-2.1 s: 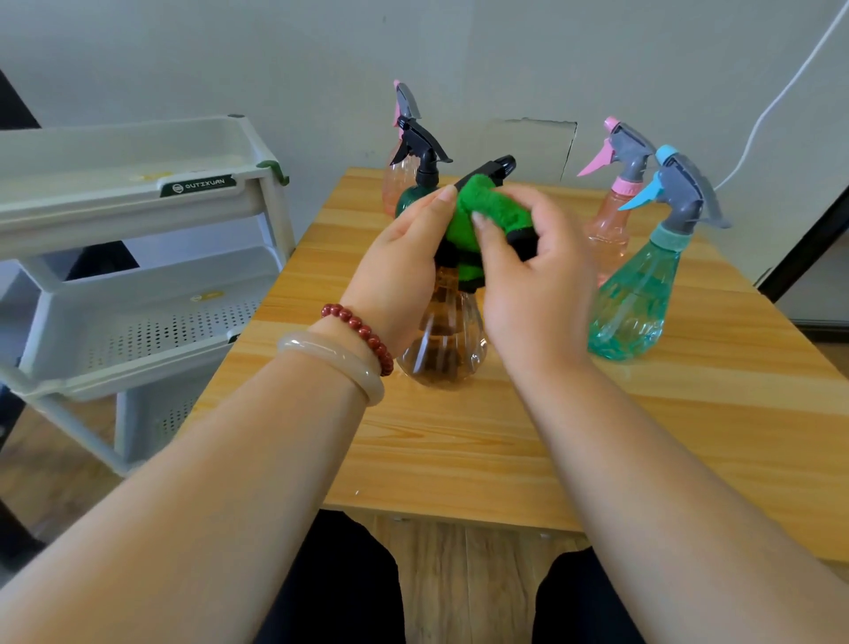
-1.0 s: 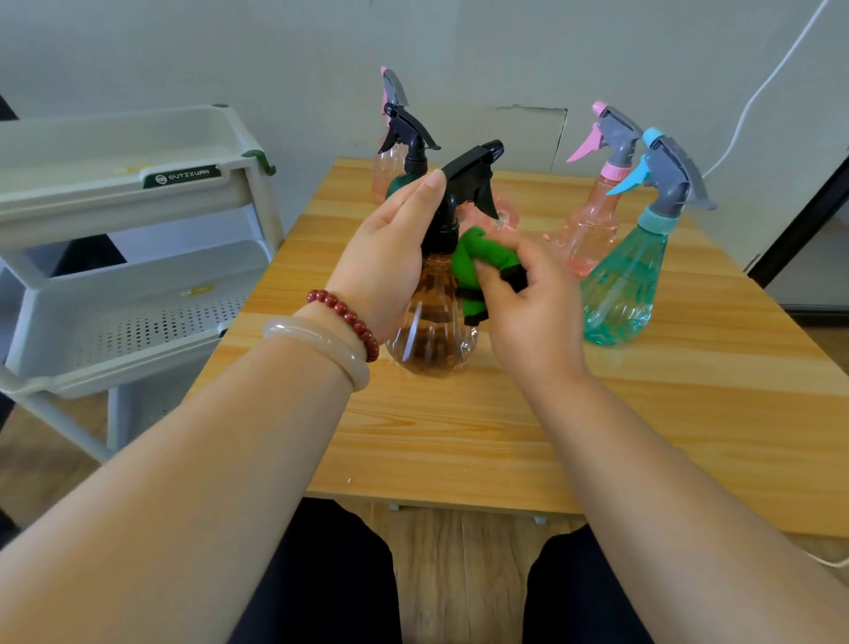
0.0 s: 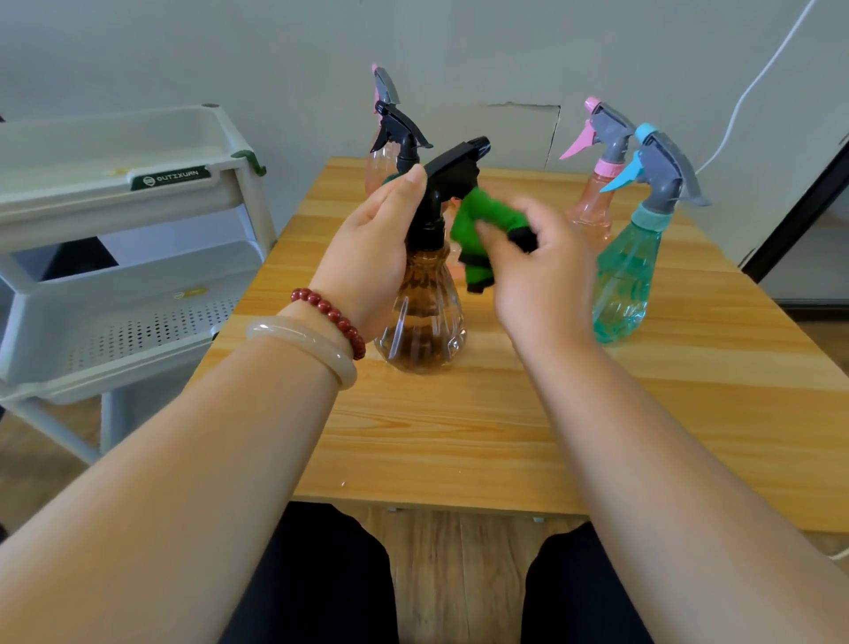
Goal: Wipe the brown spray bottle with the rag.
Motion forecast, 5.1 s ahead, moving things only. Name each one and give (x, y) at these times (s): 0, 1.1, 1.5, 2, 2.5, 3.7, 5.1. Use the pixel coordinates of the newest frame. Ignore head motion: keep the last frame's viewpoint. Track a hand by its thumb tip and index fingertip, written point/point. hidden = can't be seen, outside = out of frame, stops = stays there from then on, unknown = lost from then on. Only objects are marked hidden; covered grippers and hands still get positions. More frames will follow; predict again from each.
brown spray bottle: (424, 276) (425, 278) (417, 271) (431, 270) (438, 272) (457, 277) (456, 276)
green rag: (483, 228) (502, 237) (518, 198) (490, 210) (484, 187) (506, 175) (493, 198)
left hand: (426, 169)/(449, 186) (420, 173)/(451, 185) (410, 166)/(432, 183) (423, 164)/(434, 148) (440, 184)/(445, 148) (409, 172)/(438, 161) (413, 172)/(438, 171)
right hand: (484, 214)/(485, 192) (502, 226)/(509, 218) (512, 181)/(525, 164) (474, 194)/(482, 173) (476, 171)/(485, 142) (514, 168)/(480, 156) (508, 230)/(500, 162)

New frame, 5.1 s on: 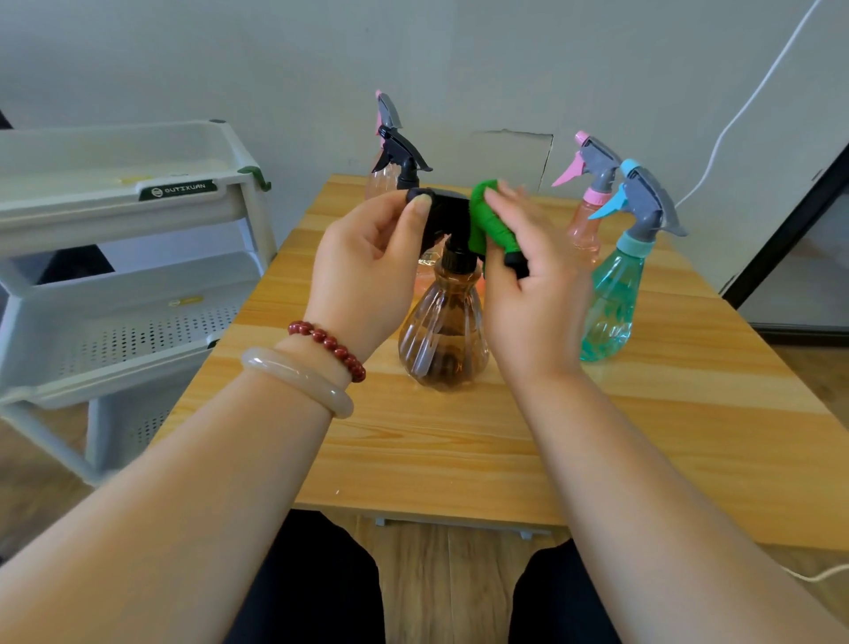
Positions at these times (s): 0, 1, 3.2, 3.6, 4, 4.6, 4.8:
brown spray bottle: (454, 295) (451, 287) (434, 283) (432, 279) (432, 282) (437, 282) (439, 279)
green rag: (490, 223) (469, 218) (491, 253) (454, 289) (456, 257) (479, 273) (471, 250)
left hand: (417, 197)/(440, 197) (415, 241)/(433, 221) (395, 271)/(405, 223) (444, 306)/(428, 241) (447, 313)/(439, 274) (439, 319)/(431, 277) (465, 303)/(442, 255)
right hand: (503, 253)/(497, 191) (498, 261)/(483, 197) (505, 284)/(507, 227) (477, 326)/(454, 275) (481, 300)/(452, 253) (506, 295)/(490, 243) (488, 273)/(478, 223)

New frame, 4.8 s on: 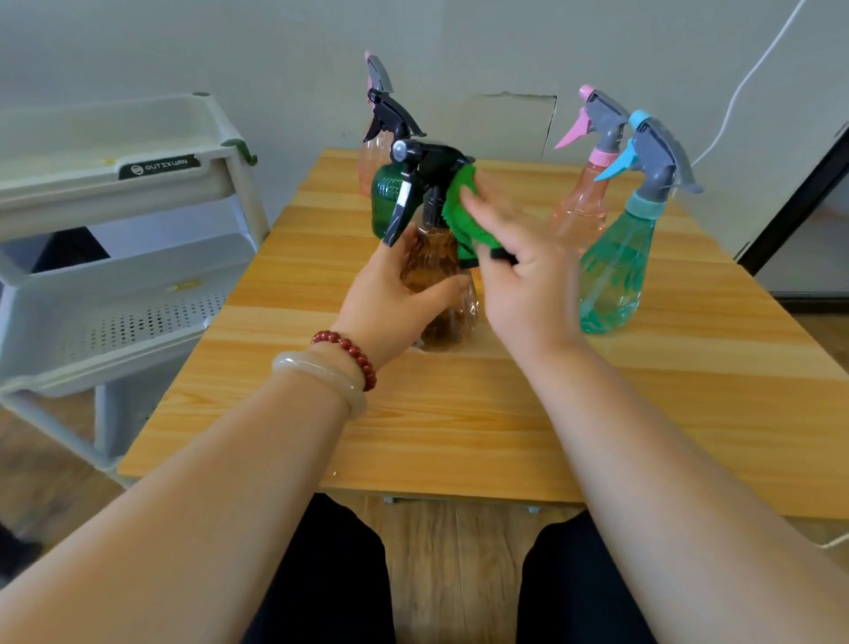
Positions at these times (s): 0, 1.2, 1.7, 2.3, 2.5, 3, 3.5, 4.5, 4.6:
brown spray bottle: (434, 250) (449, 254) (463, 256) (449, 258) (452, 256) (449, 256) (450, 253) (431, 248) (435, 246)
green rag: (467, 216) (484, 243) (506, 251) (488, 262) (489, 244) (479, 253) (490, 262) (455, 265) (461, 287)
left hand: (462, 274)/(437, 224) (461, 256)/(453, 228) (462, 260)/(456, 226) (452, 258)/(449, 220) (453, 262)/(454, 222) (451, 253)/(449, 218) (442, 253)/(436, 212) (422, 247)/(420, 209) (422, 246)/(418, 207)
right hand: (486, 242)/(473, 186) (487, 262)/(486, 221) (493, 260)/(509, 210) (488, 268)/(487, 220) (488, 249)/(486, 212) (481, 262)/(480, 231) (484, 256)/(480, 226) (460, 272)/(465, 226) (472, 288)/(464, 248)

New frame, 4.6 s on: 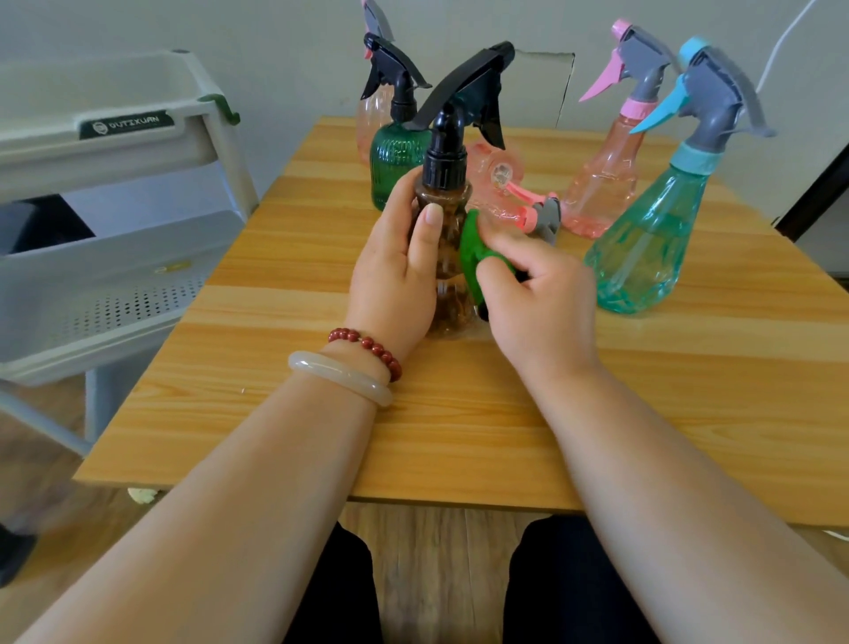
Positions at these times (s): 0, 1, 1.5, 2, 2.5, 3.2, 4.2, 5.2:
green rag: (475, 256) (487, 225) (490, 248) (491, 223) (488, 223) (487, 254) (485, 230) (487, 259)
left hand: (429, 206)/(424, 161) (445, 216)/(431, 173) (457, 222)/(437, 190) (457, 223)/(444, 203) (453, 219)/(432, 169) (433, 215)/(424, 179) (452, 214)/(422, 169) (435, 213)/(432, 179)
right hand: (488, 257)/(478, 210) (477, 231)/(483, 174) (484, 230)/(470, 198) (487, 220)/(481, 176) (490, 220)/(474, 231) (484, 234)/(463, 198) (485, 229)/(486, 167) (496, 243)/(470, 209)

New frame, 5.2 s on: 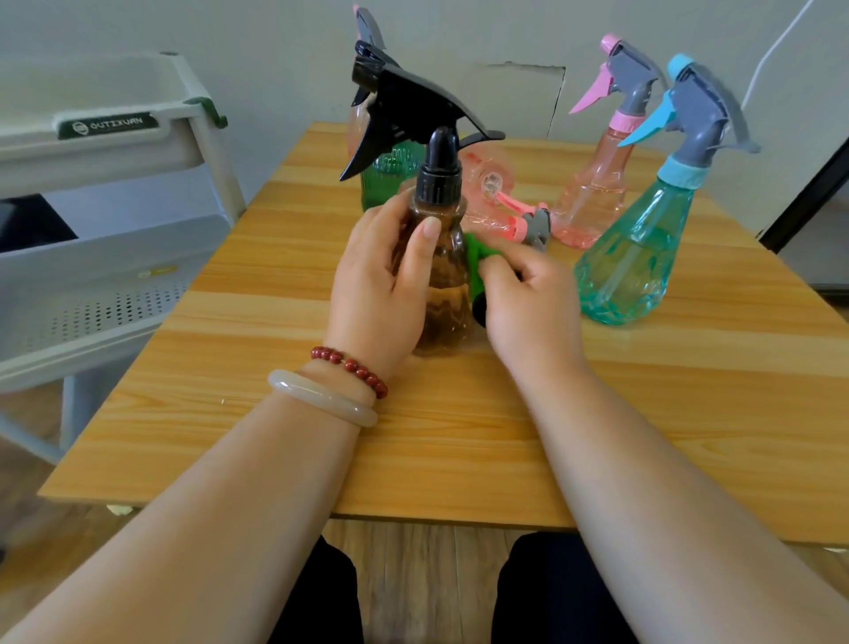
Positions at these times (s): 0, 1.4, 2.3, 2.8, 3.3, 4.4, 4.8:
green rag: (476, 268) (477, 270) (492, 280) (493, 243) (495, 236) (493, 292) (490, 291)
left hand: (423, 221)/(422, 187) (449, 252)/(401, 208) (444, 248)/(419, 202) (451, 245)/(430, 201) (456, 255)/(425, 206) (460, 249)/(429, 213) (448, 245)/(421, 205)
right hand: (485, 253)/(459, 217) (481, 259)/(469, 221) (490, 264)/(464, 245) (492, 235)/(486, 195) (482, 229)/(484, 187) (495, 277)/(471, 250) (489, 275)/(464, 249)

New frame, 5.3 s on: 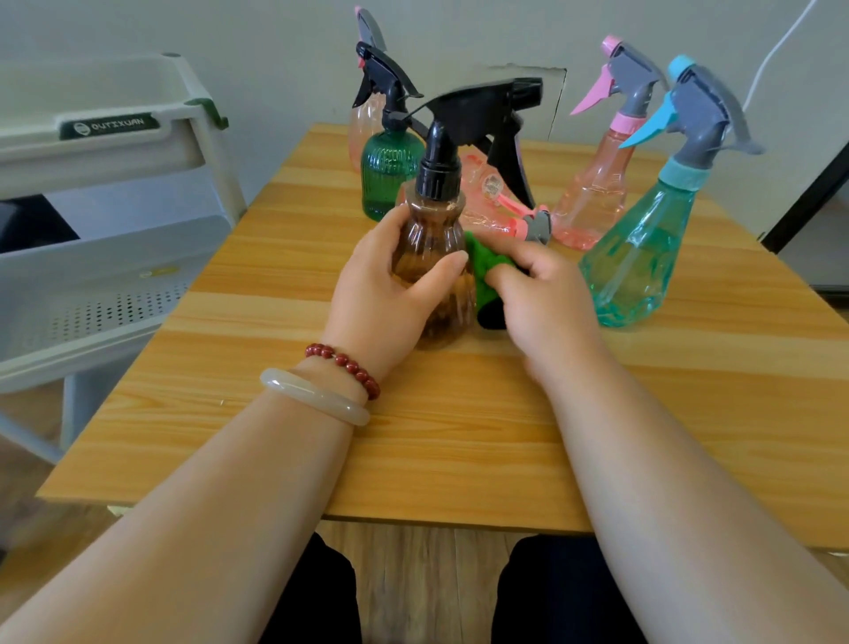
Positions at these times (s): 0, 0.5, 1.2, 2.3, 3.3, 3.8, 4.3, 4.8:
brown spray bottle: (435, 222) (400, 202) (430, 191) (438, 195) (401, 183) (407, 169) (430, 176) (435, 174)
green rag: (486, 275) (463, 243) (500, 232) (492, 232) (466, 233) (503, 224) (488, 221) (499, 235)
left hand: (462, 253)/(431, 208) (409, 213)/(419, 195) (426, 215)/(411, 183) (473, 253)/(461, 195) (418, 214)/(425, 198) (405, 195)/(412, 200) (433, 220)/(413, 176) (427, 212)/(427, 178)
right hand: (485, 258)/(463, 216) (470, 256)/(446, 201) (486, 226)/(484, 195) (481, 225)/(467, 180) (466, 225)/(448, 190) (491, 211)/(488, 178) (482, 220)/(482, 175) (498, 218)/(485, 185)

